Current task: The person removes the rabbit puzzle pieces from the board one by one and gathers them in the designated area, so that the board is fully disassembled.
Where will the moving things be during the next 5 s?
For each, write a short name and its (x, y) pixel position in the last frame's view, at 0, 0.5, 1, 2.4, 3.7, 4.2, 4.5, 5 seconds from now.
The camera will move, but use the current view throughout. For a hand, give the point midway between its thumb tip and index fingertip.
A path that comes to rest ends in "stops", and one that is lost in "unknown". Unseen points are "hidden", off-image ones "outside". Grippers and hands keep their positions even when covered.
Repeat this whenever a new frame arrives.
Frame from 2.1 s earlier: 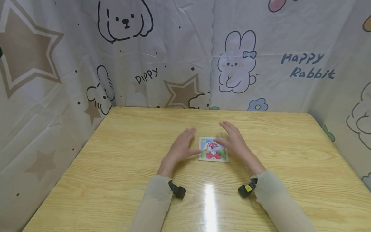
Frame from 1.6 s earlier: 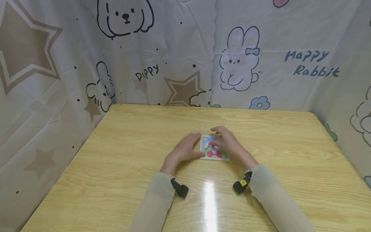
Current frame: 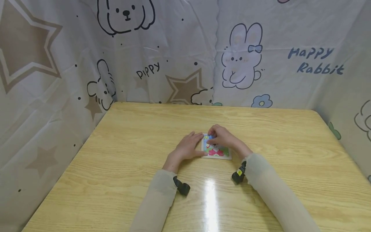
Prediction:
blue puzzle piece with green-yellow patch: (207, 138) (207, 137) (207, 137) (221, 138) (239, 139) stops
right hand: (207, 138) (207, 137) (207, 135) (221, 135) (239, 137) stops

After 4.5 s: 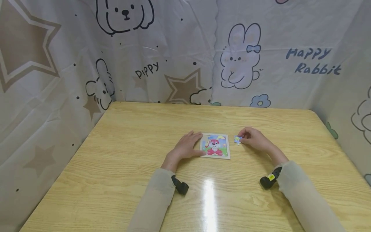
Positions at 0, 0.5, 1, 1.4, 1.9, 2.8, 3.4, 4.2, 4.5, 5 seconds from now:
blue puzzle piece with red patch: (214, 139) (214, 139) (214, 139) (214, 139) (211, 138) (212, 137) (213, 138) (214, 138) (216, 138) (223, 139)
right hand: (237, 138) (236, 137) (221, 136) (212, 137) (209, 138) (209, 136) (212, 135) (213, 134) (216, 135) (223, 134)

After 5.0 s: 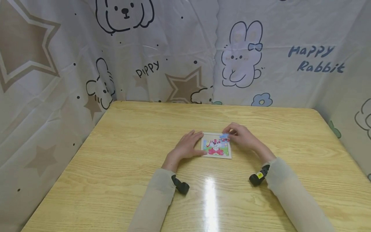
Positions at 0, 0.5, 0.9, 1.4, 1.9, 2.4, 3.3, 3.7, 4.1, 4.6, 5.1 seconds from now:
blue puzzle piece with red patch: (224, 138) (235, 138) (242, 138) (247, 139) (251, 139) (251, 139) hidden hidden hidden hidden (255, 139)
right hand: (224, 134) (234, 134) (241, 134) (247, 136) (251, 136) (249, 136) (242, 136) (230, 136) (222, 138) stops

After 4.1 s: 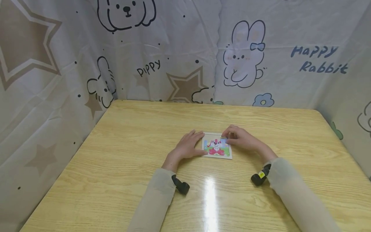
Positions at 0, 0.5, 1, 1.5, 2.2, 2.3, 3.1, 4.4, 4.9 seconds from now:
blue puzzle piece with pale yellow patch: (224, 139) (224, 139) (224, 139) (224, 139) (223, 137) (223, 138) (227, 139) (254, 139) (262, 141)
right hand: (222, 138) (221, 140) (221, 139) (221, 140) (222, 137) (222, 136) (227, 134) (253, 135) (261, 137)

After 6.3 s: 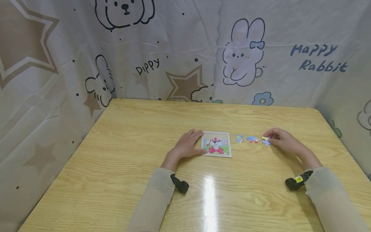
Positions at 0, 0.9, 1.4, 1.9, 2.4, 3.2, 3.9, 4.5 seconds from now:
right hand: (263, 137) (244, 135) (224, 137) (212, 138) (207, 140) stops

